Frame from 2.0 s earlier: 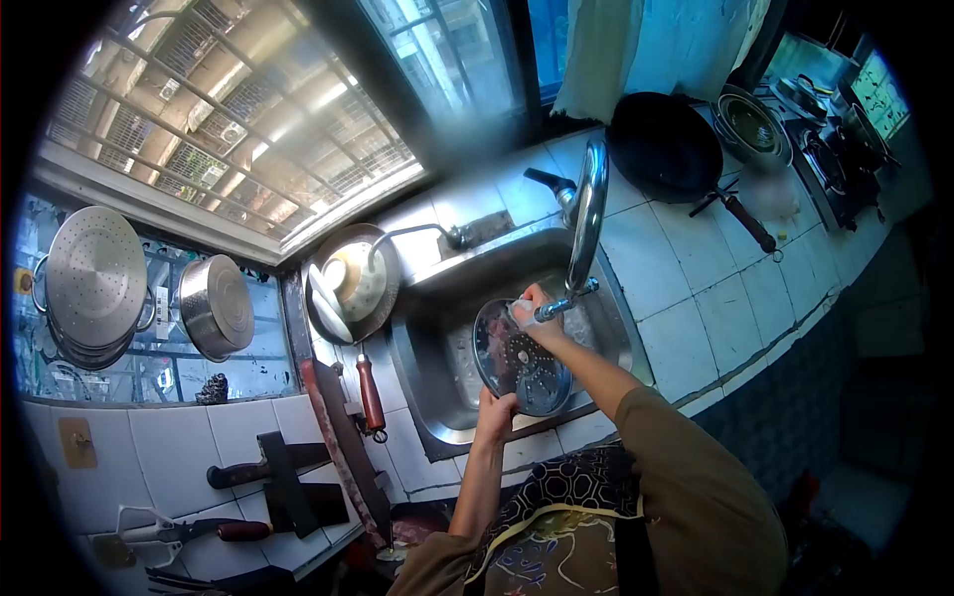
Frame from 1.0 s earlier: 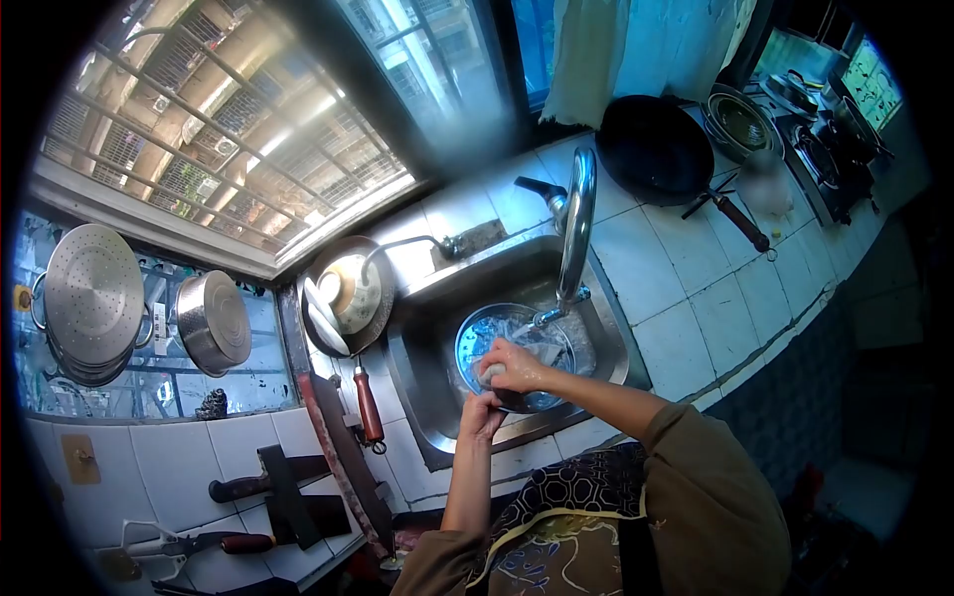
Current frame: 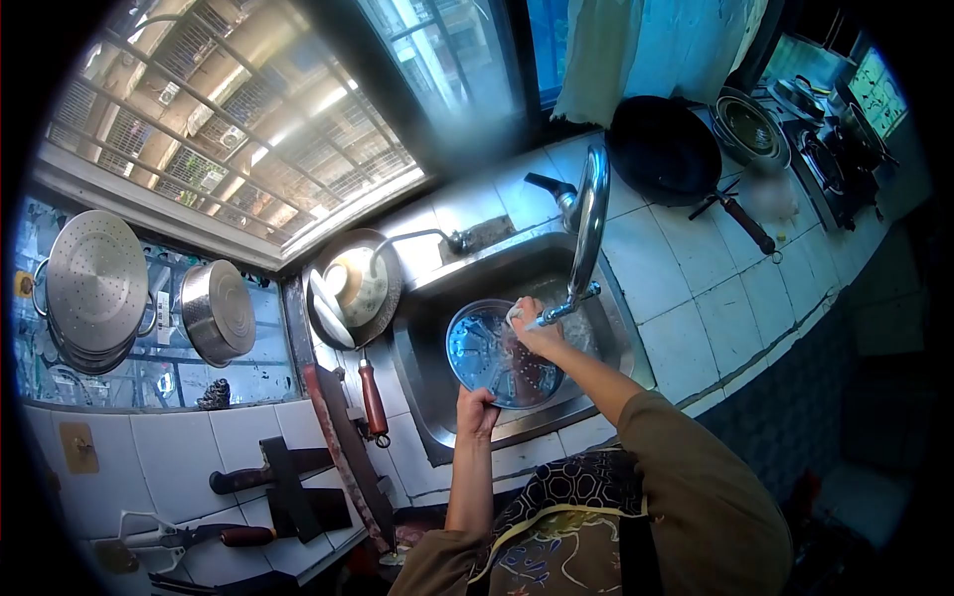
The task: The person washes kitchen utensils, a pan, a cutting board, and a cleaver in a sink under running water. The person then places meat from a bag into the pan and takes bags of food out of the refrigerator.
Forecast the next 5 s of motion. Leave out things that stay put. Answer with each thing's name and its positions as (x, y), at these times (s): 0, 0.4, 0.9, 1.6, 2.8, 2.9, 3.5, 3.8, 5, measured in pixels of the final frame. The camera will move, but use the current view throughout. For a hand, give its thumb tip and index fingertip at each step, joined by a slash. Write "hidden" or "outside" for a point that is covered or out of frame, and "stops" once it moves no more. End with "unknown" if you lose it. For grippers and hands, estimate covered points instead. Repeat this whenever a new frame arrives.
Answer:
round perforated steel steamer tray: (504, 353) (492, 343) (521, 357) (514, 341) (496, 337) (499, 325) (519, 358) (512, 354) (514, 337)
off-white dishcloth: (516, 314) (499, 379) (516, 306) (582, 320) (533, 319) (514, 322) (486, 325) (515, 297) (494, 359)
left hand: (493, 397)/(485, 359) (479, 386)/(471, 351) (496, 403)/(495, 366) (492, 388)/(496, 365) (537, 363)/(526, 339) (528, 350)/(517, 334) (514, 369)/(511, 357) (493, 367)/(491, 355) (477, 350)/(492, 343)
right hand: (514, 322)/(519, 308) (504, 386)/(496, 376) (522, 310)/(524, 302) (559, 367)/(556, 357) (510, 324)/(520, 320) (506, 329)/(512, 317) (491, 355)/(490, 344) (513, 305)/(514, 293) (503, 368)/(501, 353)

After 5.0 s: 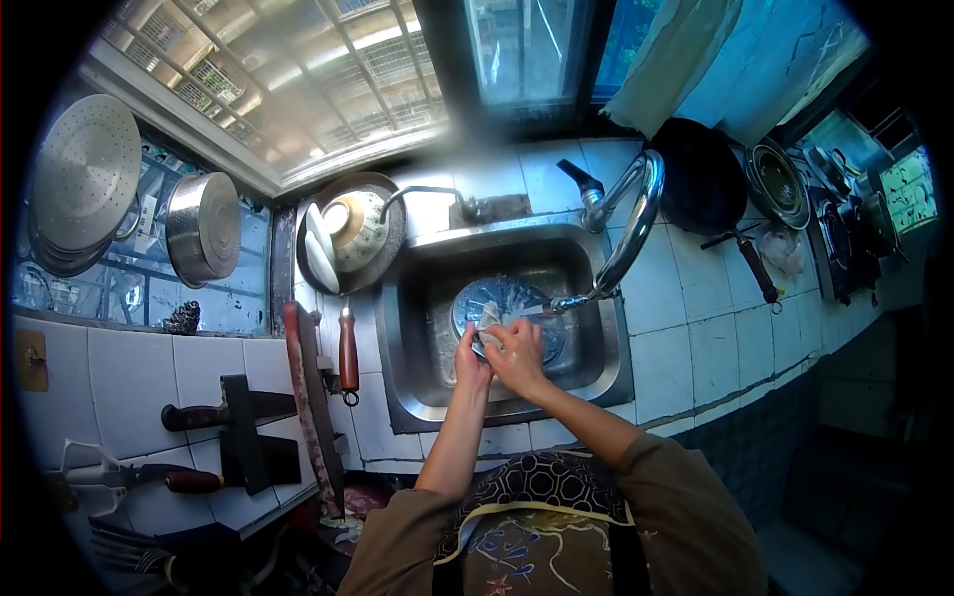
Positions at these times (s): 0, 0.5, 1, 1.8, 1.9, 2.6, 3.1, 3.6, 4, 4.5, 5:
round perforated steel steamer tray: (508, 319) (501, 320) (505, 336) (507, 328) (517, 332) (537, 340) (540, 285) (504, 279) (466, 309) (374, 329) (334, 187)
off-white dishcloth: (486, 337) (553, 284) (560, 324) (569, 332) (543, 333) (492, 338) (552, 329) (520, 330) (548, 331) (565, 341) (605, 303)
left hand: (467, 324)/(484, 320) (461, 318)/(480, 310) (522, 370)/(524, 360) (497, 366)/(493, 345) (503, 368)/(502, 343) (511, 376)/(520, 351) (520, 308)/(517, 297) (500, 297)/(493, 289) (452, 328)/(445, 320) (327, 330)/(316, 320) (319, 199)/(319, 198)
right hand: (493, 347)/(495, 333) (540, 303)/(544, 293) (542, 287)/(545, 298) (562, 333)/(571, 320) (543, 332)/(543, 321) (491, 348)/(486, 335) (569, 301)/(546, 294) (507, 296)/(511, 289) (532, 298)/(535, 296) (553, 313)/(553, 313) (608, 285)/(601, 284)

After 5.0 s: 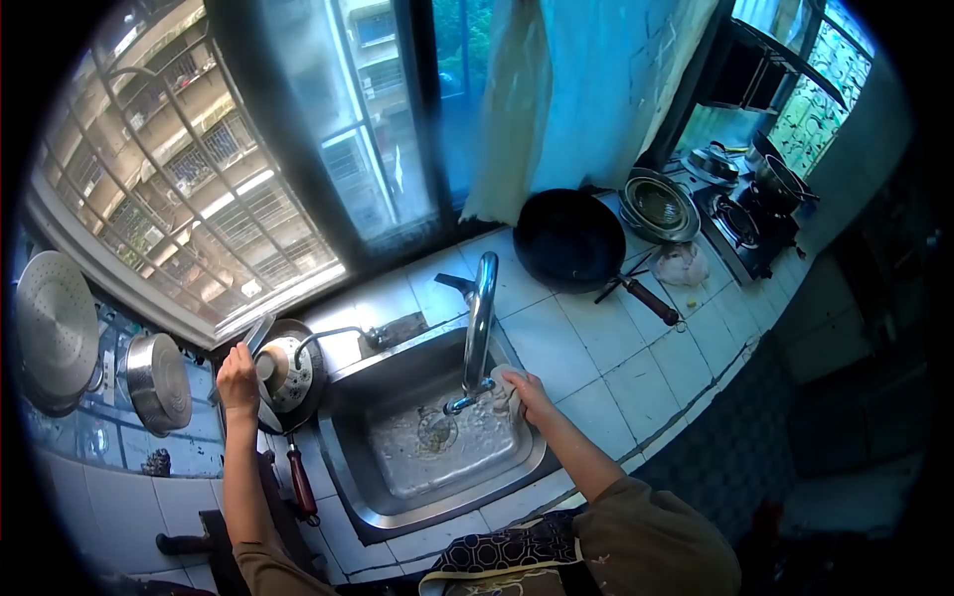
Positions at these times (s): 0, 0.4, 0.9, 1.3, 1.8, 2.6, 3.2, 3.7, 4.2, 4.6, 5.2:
round perforated steel steamer tray: (256, 340) (274, 362) stops
off-white dishcloth: (508, 387) (557, 355) (606, 319) (637, 327) (576, 356) (443, 406) (446, 389) (432, 406) (443, 401) (450, 389) (436, 400)
pair of dark chopsticks: (623, 277) (623, 277) (610, 289) (610, 327) (484, 447) (460, 463) (455, 469) (456, 456) (463, 475) (447, 469) (461, 479)
left hand: (243, 356)/(243, 355) (280, 387)/(278, 377) (296, 398)/(289, 377) (415, 457)/(417, 442) (477, 435)/(500, 439) (461, 422)/(468, 425) (461, 441)/(459, 446) (452, 431)/(456, 438) (460, 442)/(462, 451) (449, 447)/(451, 446) (461, 448)/(458, 455)
right hand: (505, 372)/(501, 372) (566, 323)/(559, 329) (610, 312)/(610, 305) (617, 339)/(614, 332) (494, 470)/(485, 461) (438, 413)/(439, 410) (439, 390)/(448, 388) (435, 405)/(432, 406) (438, 395)/(450, 379) (449, 381)/(445, 382) (432, 392)/(438, 395)

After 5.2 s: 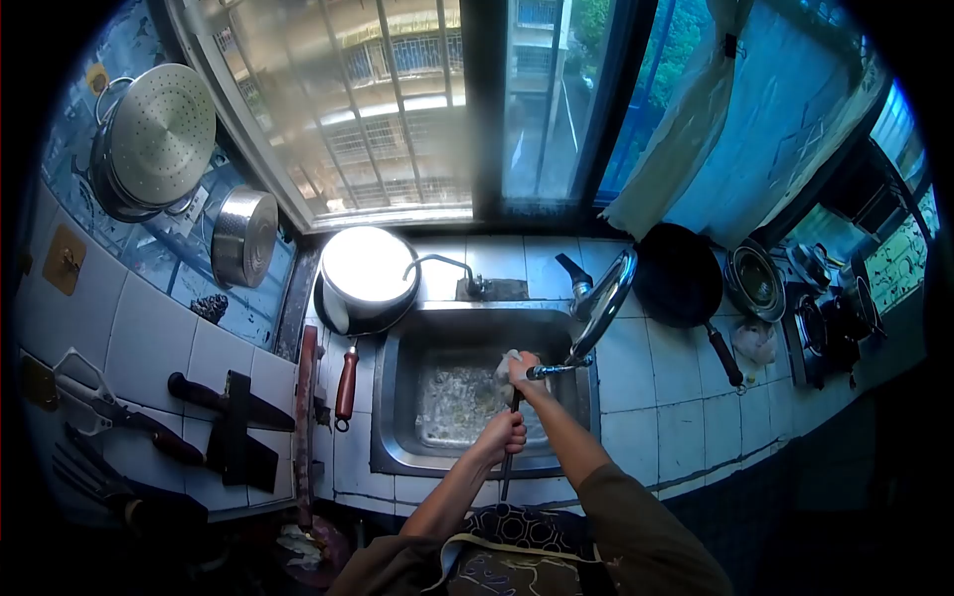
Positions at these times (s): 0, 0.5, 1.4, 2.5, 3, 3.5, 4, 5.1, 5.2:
off-white dishcloth: (510, 365) (550, 359) (547, 422) (509, 374) (503, 369) (523, 378) (520, 364) (535, 414) (545, 429)
pair of dark chopsticks: (510, 443) (504, 399) (526, 391) (507, 416) (501, 417) (501, 412) (509, 438) (499, 370) (509, 387)
left hand: (521, 415)/(517, 420) (499, 378)/(502, 379) (493, 357)/(504, 360) (512, 403)/(515, 411) (505, 412)/(504, 422) (501, 402)/(511, 408) (512, 436)/(512, 440) (500, 359)/(512, 363) (486, 353)/(499, 358)
right hand: (510, 356)/(512, 361) (549, 349)/(549, 346) (541, 403)/(544, 391) (508, 359)/(514, 354) (513, 343)/(523, 344) (540, 363)/(531, 363) (519, 348)/(523, 351) (516, 400)/(517, 405) (528, 419)/(535, 425)

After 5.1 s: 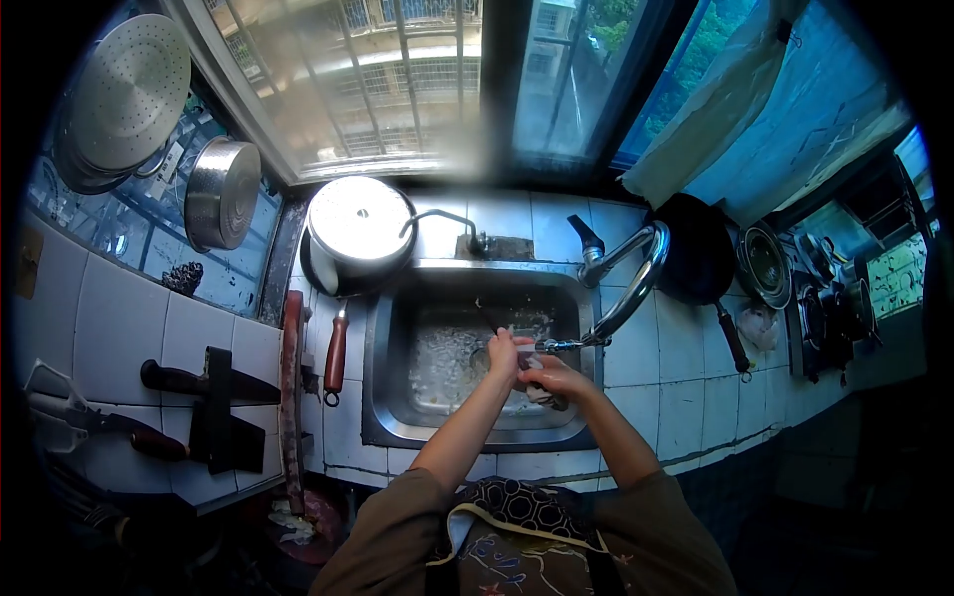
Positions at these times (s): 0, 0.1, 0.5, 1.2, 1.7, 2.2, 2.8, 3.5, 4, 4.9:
off-white dishcloth: (540, 389) (551, 407) (572, 416) (493, 348) (507, 343) (502, 343) (503, 355) (494, 366) (525, 408) (497, 373)
pair of dark chopsticks: (501, 337) (510, 355) (538, 371) (334, 291) (356, 278) hidden hidden hidden hidden hidden
faucet lever handle: (583, 231) (583, 231) (583, 231) (583, 231) (583, 231) (583, 231) (583, 231) (587, 271) (609, 297) (609, 297)
left hand: (503, 325)/(515, 330) (487, 317)/(500, 323) (512, 325)/(521, 335) (322, 288)/(332, 290) (344, 267)/(344, 268) (500, 324)/(513, 334) (500, 334)/(505, 344) (487, 345)/(495, 356) (514, 379)/(531, 382) (524, 378)/(511, 374)
right hand: (521, 374)/(520, 377) (534, 396)/(540, 401) (557, 411)/(566, 413) (479, 329)/(484, 328) (510, 314)/(505, 328) (499, 341)/(502, 342) (562, 247)/(565, 234) (534, 289)/(528, 277) (545, 392)/(513, 374) (486, 345)/(483, 349)

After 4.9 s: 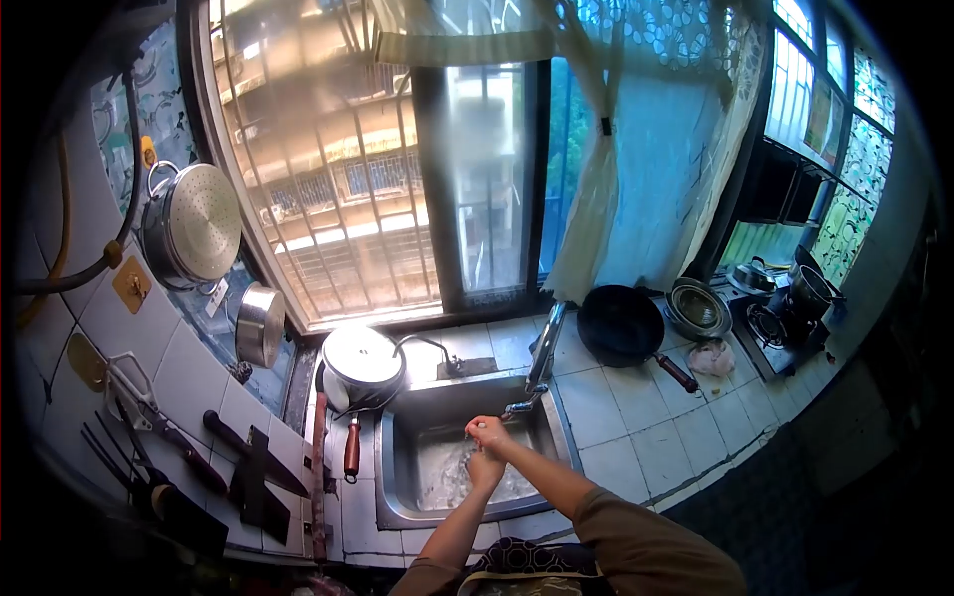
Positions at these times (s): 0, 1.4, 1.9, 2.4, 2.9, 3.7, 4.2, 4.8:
off-white dishcloth: (480, 448) (500, 445) (539, 480) (528, 531) (382, 504) (187, 322) (190, 346) (190, 346)
left hand: (503, 449)/(493, 451) (465, 469)/(462, 459) (547, 493)/(544, 472) (578, 512)/(567, 492) (386, 480)/(374, 461) (335, 513)/(343, 500) (366, 523)/(374, 510) (433, 535)/(441, 530)
right hand: (466, 426)/(465, 430) (538, 417)/(534, 414) (539, 503)/(522, 486) (467, 426)/(476, 430) (390, 458)/(389, 458) (154, 269)/(168, 266) (264, 410)/(276, 408) (571, 485)/(573, 491)

